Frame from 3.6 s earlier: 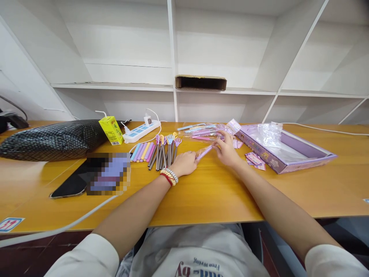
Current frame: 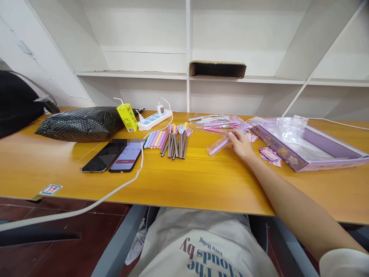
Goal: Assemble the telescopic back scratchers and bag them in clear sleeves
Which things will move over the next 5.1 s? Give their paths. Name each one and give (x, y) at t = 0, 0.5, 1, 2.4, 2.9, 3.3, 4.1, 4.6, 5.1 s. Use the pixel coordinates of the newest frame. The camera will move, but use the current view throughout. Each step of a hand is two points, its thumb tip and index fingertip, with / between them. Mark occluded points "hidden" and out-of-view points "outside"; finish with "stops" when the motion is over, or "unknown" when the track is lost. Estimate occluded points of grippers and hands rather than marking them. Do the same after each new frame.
purple telescopic back scratcher: (223, 144) (225, 143) (224, 141) (221, 138) (224, 137) (224, 133) (220, 125) (223, 132) (224, 136)
purple handle grip: (216, 150) (219, 149) (216, 145) (211, 143) (213, 144) (212, 139) (208, 132) (210, 136) (211, 140)
clear plastic sleeve: (225, 142) (228, 140) (227, 139) (226, 137) (230, 135) (238, 128) (225, 145) (232, 145) (232, 145)
right hand: (229, 133)/(226, 133) (230, 134)/(228, 132) (231, 133)/(230, 131) (232, 130)/(230, 127) (235, 128)/(236, 123) (246, 122)/(244, 121) (222, 147)/(228, 149) (240, 123)/(236, 130) (235, 129)/(234, 135)

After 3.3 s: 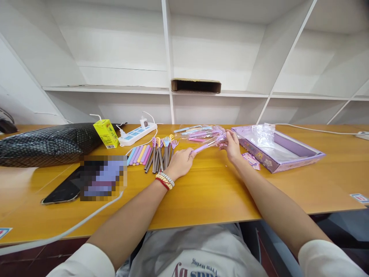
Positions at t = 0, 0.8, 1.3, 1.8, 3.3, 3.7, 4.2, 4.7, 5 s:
purple telescopic back scratcher: (208, 144) (204, 137) (207, 143) (208, 147) (217, 143) (224, 143) (216, 143) (225, 140) (225, 139)
purple handle grip: (197, 150) (193, 144) (195, 148) (197, 152) (194, 152) (193, 150) (189, 149) (167, 144) (152, 140)
clear plastic sleeve: (220, 138) (210, 155) (215, 155) stops
left hand: (195, 153)/(193, 157) (189, 146)/(184, 157) (192, 149)/(184, 159) (194, 152)/(190, 158) (204, 154)/(194, 158) (197, 150)/(185, 156) (193, 151)/(190, 152) (163, 142)/(162, 144) (154, 139)/(153, 141)
right hand: (227, 133)/(225, 131) (208, 157)/(214, 158) (221, 134)/(218, 140) (217, 140)/(217, 144) (246, 123)/(235, 137) (261, 124)/(250, 136) (243, 126)/(236, 138) (292, 130)/(288, 132) (303, 130)/(300, 136)

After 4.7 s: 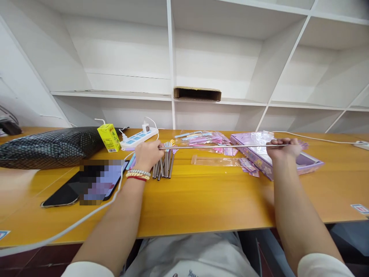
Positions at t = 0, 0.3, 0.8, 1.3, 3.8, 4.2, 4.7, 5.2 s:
purple telescopic back scratcher: (225, 146) (225, 146) (222, 146) (220, 147) (207, 144) (200, 151) (193, 153) (204, 141)
purple handle grip: (168, 149) (153, 145) (148, 144) (150, 148) hidden (182, 155) (181, 154) (132, 146)
left hand: (164, 147)/(163, 149) (156, 144)/(155, 146) (146, 144)/(145, 144) (156, 146)/(149, 150) unknown
right hand: (290, 138)/(286, 141) (300, 139)/(298, 145) (305, 140)/(302, 145) (312, 141)/(298, 140) (273, 135)/(281, 134) (211, 144)/(211, 145) (207, 149)/(205, 150) (283, 133)/(280, 137)

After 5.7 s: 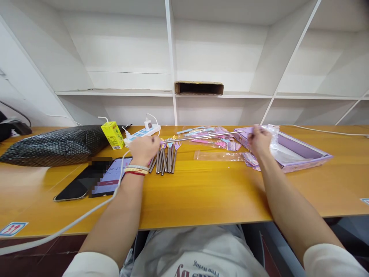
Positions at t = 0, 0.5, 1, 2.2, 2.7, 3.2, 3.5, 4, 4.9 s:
purple telescopic back scratcher: (205, 136) (206, 147) (211, 151) (213, 139) (228, 140) (237, 131) (242, 133) (243, 133) (251, 135)
purple handle grip: (161, 142) (182, 148) (204, 155) (199, 150) (196, 153) (201, 155) (204, 157) (203, 158) (184, 145)
left hand: (150, 138)/(147, 145) (194, 147)/(188, 154) (206, 158)/(204, 159) (201, 151)/(197, 153) (198, 154)/(193, 156) (204, 157)/(203, 156) (211, 162)/(205, 158) (211, 162)/(204, 163) (188, 147)/(187, 152)
right hand: (263, 125)/(262, 132) (215, 139)/(216, 146) (212, 141)/(206, 153) (210, 132)/(202, 142) (245, 123)/(236, 134) (210, 136)/(212, 149) (209, 139)/(219, 149) (208, 143)/(221, 149) (243, 130)/(242, 139)

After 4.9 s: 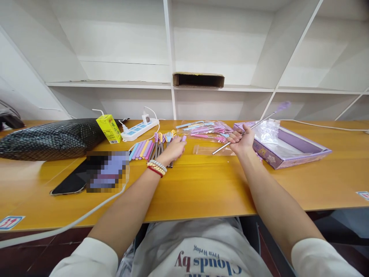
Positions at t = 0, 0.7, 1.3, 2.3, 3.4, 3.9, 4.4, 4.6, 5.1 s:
purple telescopic back scratcher: (251, 129) (219, 136) (217, 137) (218, 136) (208, 145) (198, 149) (202, 150) (201, 148) (167, 141)
purple handle grip: (183, 139) (148, 134) (149, 148) stops
left hand: (187, 142)/(186, 147) (151, 133)/(150, 137) (149, 141)/(145, 145) (201, 149)/(199, 157) (197, 154)/(187, 155) (190, 153)/(185, 153) (195, 155)/(194, 155) (195, 154)/(198, 150) (173, 145)/(172, 141)
right hand: (243, 124)/(242, 133) (218, 130)/(215, 143) (215, 131)/(213, 144) (220, 128)/(212, 141) (217, 129)/(217, 134) (203, 147)/(203, 145) (209, 137)/(208, 138) (213, 133)/(212, 134) (208, 136)/(209, 137)

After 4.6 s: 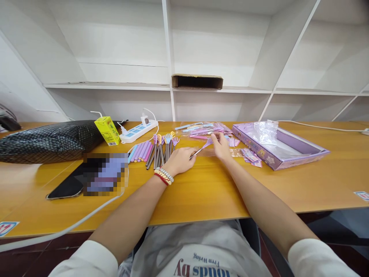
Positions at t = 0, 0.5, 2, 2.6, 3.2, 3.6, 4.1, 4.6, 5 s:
purple telescopic back scratcher: (201, 149) (166, 142) (166, 152) stops
clear plastic sleeve: (213, 153) (213, 153) (217, 153) (217, 152) (218, 151) (210, 152) (204, 163) (201, 170) (216, 196)
small pink label card: hidden hidden hidden hidden hidden hidden (221, 140) (213, 150) (197, 156)
left hand: (195, 156)/(198, 151) (172, 147)/(171, 142) (202, 161)/(200, 153) (205, 167)/(201, 153) (203, 167)/(202, 156) (202, 166)/(199, 157) (203, 159)/(199, 158) (205, 168)/(195, 174) (198, 160)/(198, 157)
right hand: (213, 134)/(211, 136) (208, 138)/(208, 138) (205, 154)/(208, 155) (206, 156)/(209, 157) (207, 151)/(208, 153) (211, 150)/(211, 149) (204, 157)/(204, 154) (210, 153)/(211, 152) (200, 160)/(197, 160)

